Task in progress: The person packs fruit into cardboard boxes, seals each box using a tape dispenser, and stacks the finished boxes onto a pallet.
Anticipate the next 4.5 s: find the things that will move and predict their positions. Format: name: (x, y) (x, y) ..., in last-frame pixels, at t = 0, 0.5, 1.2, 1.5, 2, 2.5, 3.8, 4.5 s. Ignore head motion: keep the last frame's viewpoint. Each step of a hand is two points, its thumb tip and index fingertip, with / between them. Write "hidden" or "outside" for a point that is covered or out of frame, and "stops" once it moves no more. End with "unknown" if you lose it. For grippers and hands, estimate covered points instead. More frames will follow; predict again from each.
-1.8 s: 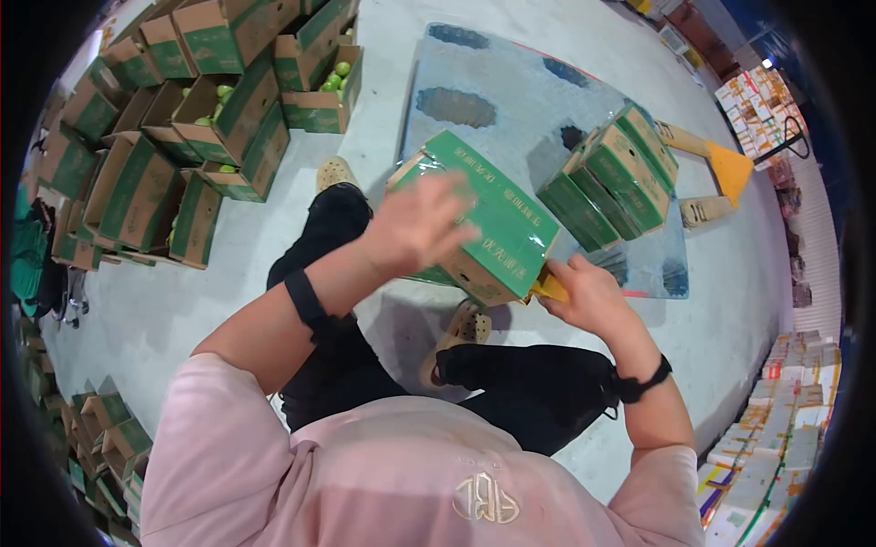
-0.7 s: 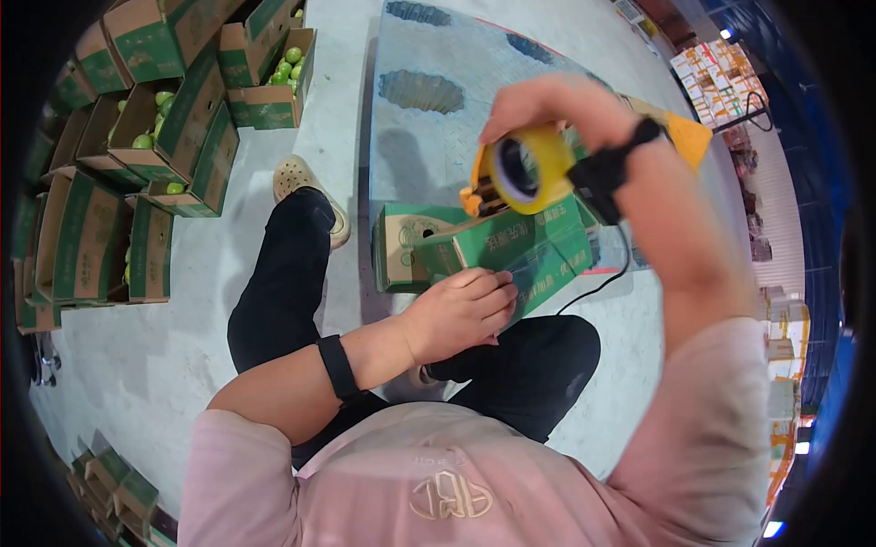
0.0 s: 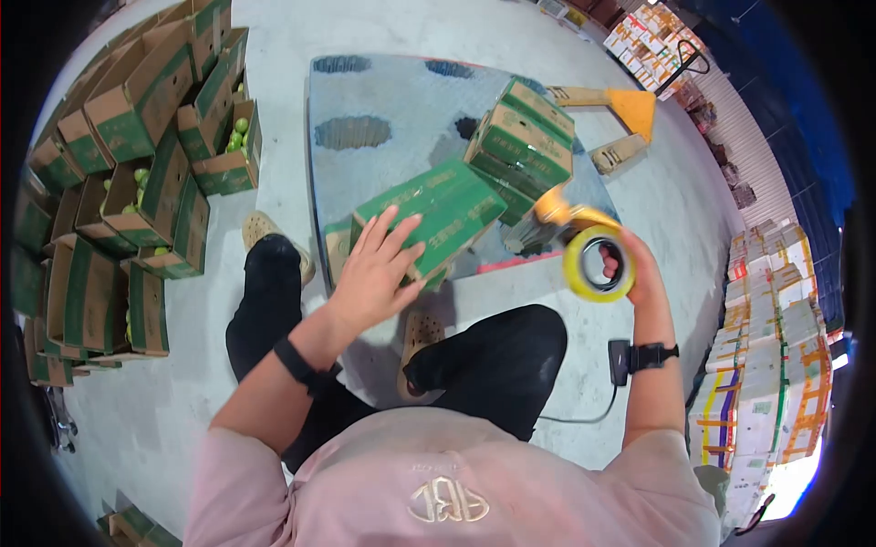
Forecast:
yellow tape dispenser: (591, 252) (539, 226) (541, 246) (557, 219) (539, 221) (453, 241) (402, 209) (247, 199)
green and brown fruit box: (431, 222) (438, 206) (494, 220) (511, 201) (526, 187) stops
closed cardboard box with two holes: (342, 250) (342, 250) (342, 250) (342, 250) (342, 250) (386, 240) (358, 255) (358, 255)
left hand: (418, 284)/(419, 247) (444, 226)/(414, 185) (496, 215)/(475, 205) (505, 205)/(494, 195) (329, 191)/(308, 199) (347, 249)/(331, 236) (398, 216)/(389, 211) (239, 199)/(238, 204)
right hand: (625, 232)/(601, 235) (552, 234)/(538, 223) (546, 253)/(539, 249) (563, 223)/(558, 220) (541, 229)/(532, 226) (465, 242)/(450, 244) (477, 196)/(443, 197) unknown

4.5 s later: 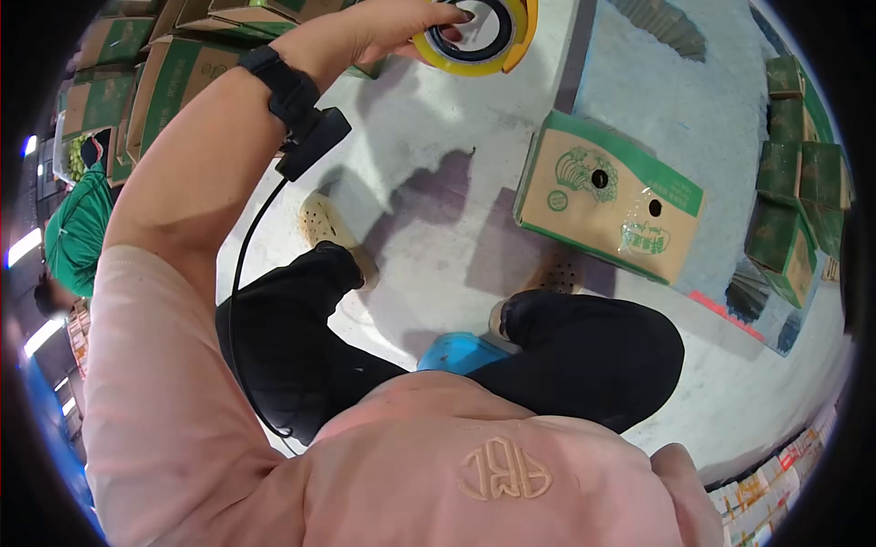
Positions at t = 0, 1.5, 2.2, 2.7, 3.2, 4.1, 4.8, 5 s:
yellow tape dispenser: (479, 27) (354, 67) (473, 165) (332, 169) (471, 177) (448, 191) (368, 91) (369, 184)
closed cardboard box with two holes: (609, 196) (609, 196) (565, 190) (359, 186) (251, 209) stops
green and brown fruit box: (185, 89) (185, 89) (185, 89) (185, 89) (185, 93) (344, 203) (353, 184) (351, 206)
left hand: (461, 21)/(458, 28) (337, 71)/(351, 69) (451, 172)/(473, 163) (323, 180)/(323, 168) (169, 110)/(160, 108) (316, 258)/(327, 223) (325, 203)/(318, 156) (307, 200)/(272, 164)

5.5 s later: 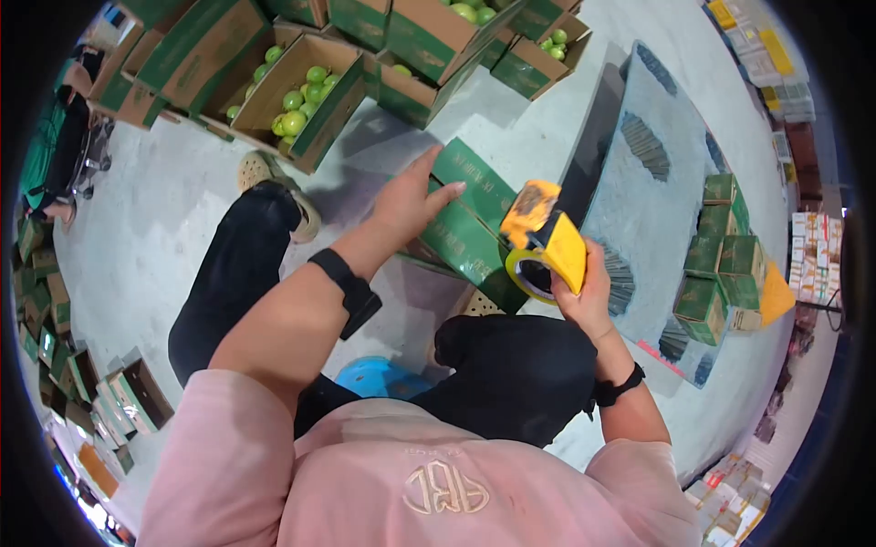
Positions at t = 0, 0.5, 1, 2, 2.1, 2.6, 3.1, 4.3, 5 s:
yellow tape dispenser: (545, 246) (535, 249) (503, 224) (598, 247) (608, 228) (657, 203) (537, 163) (644, 280) (745, 360)
green and brown fruit box: (472, 222) (458, 222) (464, 229) (488, 217) (499, 223) (513, 220) (497, 223) (501, 208) (695, 272)
left hand: (459, 185)/(436, 142) (495, 212)/(501, 220) (411, 178)/(403, 176) (423, 227)/(409, 217) (432, 248)/(390, 205) (472, 224)/(454, 186) (474, 296)/(494, 239) (458, 247)/(439, 197) (700, 311)/(725, 263)
right hand: (548, 274)/(574, 234) (539, 289)/(576, 220) (535, 257)/(515, 195) (591, 257)/(609, 234) (604, 244)/(625, 221) (662, 204)/(680, 185) (550, 156)/(560, 129) (655, 304)/(643, 287) (731, 372)/(741, 351)

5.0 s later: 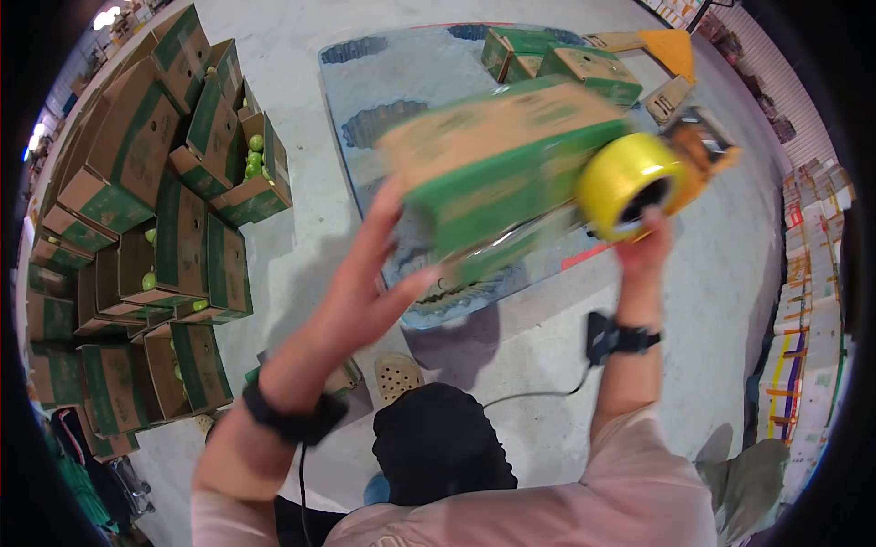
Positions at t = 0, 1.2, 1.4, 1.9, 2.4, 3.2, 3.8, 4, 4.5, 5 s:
yellow tape dispenser: (650, 178) (362, 332) (358, 339) (297, 337) (306, 323) (271, 380) (272, 364) (182, 348) (184, 388) (321, 392)
green and brown fruit box: (504, 171) (617, 134) stops
green and brown fruit box: (188, 369) (184, 367) (195, 370) (284, 389) (313, 390) (304, 389) (288, 363) (297, 356) (307, 357) (294, 360)
left hand: (431, 273)/(401, 188) (189, 373)/(182, 377) (198, 387)/(196, 389) (285, 454)/(279, 446) (312, 421)/(300, 385) (253, 416)/(226, 404) (299, 417)/(267, 385) (299, 410)/(269, 383) (291, 405)/(270, 380) (288, 423)/(274, 410)
right hand: (644, 214)/(635, 174) (373, 335)/(370, 328) (367, 344)/(365, 332) (321, 356)/(309, 324) (314, 340)/(311, 303) (297, 375)/(271, 353) (286, 387)/(269, 324) (169, 342)/(162, 319) (174, 398)/(175, 371) (348, 407)/(316, 371)

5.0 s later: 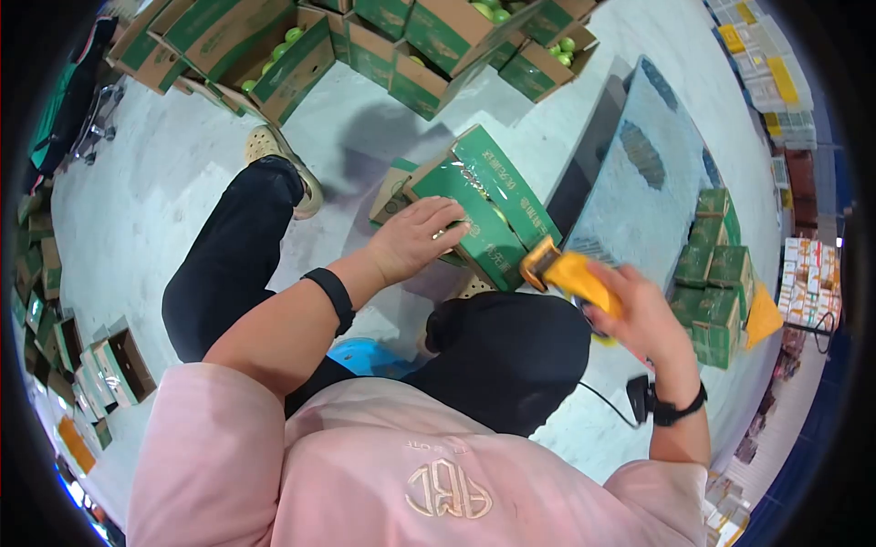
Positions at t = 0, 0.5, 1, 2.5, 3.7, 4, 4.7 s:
yellow tape dispenser: (575, 280) (583, 238) (474, 174) (686, 310) (630, 286) (620, 257) (537, 174)
green and brown fruit box: (482, 205) (490, 214) (499, 252) (671, 238) stops
fruit box with plain brown flaps: outside outside outside outside (478, 207) (452, 237) (446, 247)
left hand: (444, 248)/(466, 229) (408, 258)/(430, 207) (459, 283)/(489, 262) (650, 243)/(673, 207) (431, 226)/(441, 223) (393, 313)/(390, 294) (465, 292)/(480, 250)
right hand: (597, 314)/(597, 267) (571, 230)/(580, 212) (443, 148)/(467, 137) (683, 320)/(685, 307) (631, 305)/(626, 288) (624, 280)/(637, 257) (558, 203)/(569, 173)

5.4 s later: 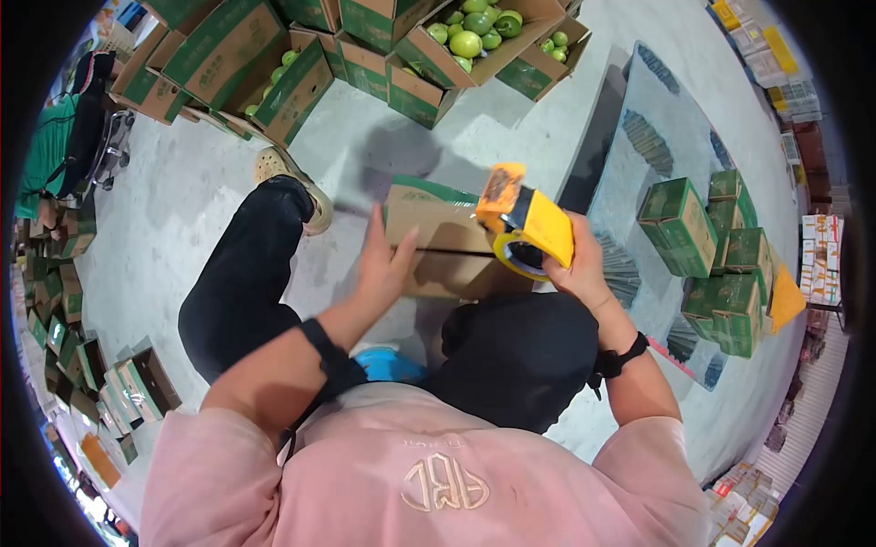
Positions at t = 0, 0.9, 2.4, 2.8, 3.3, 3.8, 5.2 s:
yellow tape dispenser: (527, 226) (377, 101) (600, 159) (475, 176) (539, 284) (604, 217) (623, 278)
fruit box with plain brown flaps: (458, 249) (467, 208) (499, 233) (490, 245) (515, 234) (533, 246) (704, 261)
open green and brown fruit box: (479, 34) (479, 34) (479, 34) (479, 34) (479, 34) (479, 34) (484, 15)
left hand: (412, 234)/(384, 206) (468, 263)/(486, 225) (447, 285)/(488, 251) (464, 293)/(500, 260) (464, 295)/(500, 256) (486, 263)/(464, 229) outside
right hand: (547, 251)/(557, 216) (337, 96)/(362, 78) (582, 136)/(599, 124) (446, 146)/(468, 134) (552, 304)/(560, 277) (600, 241)/(597, 218) (628, 292)/(628, 273)

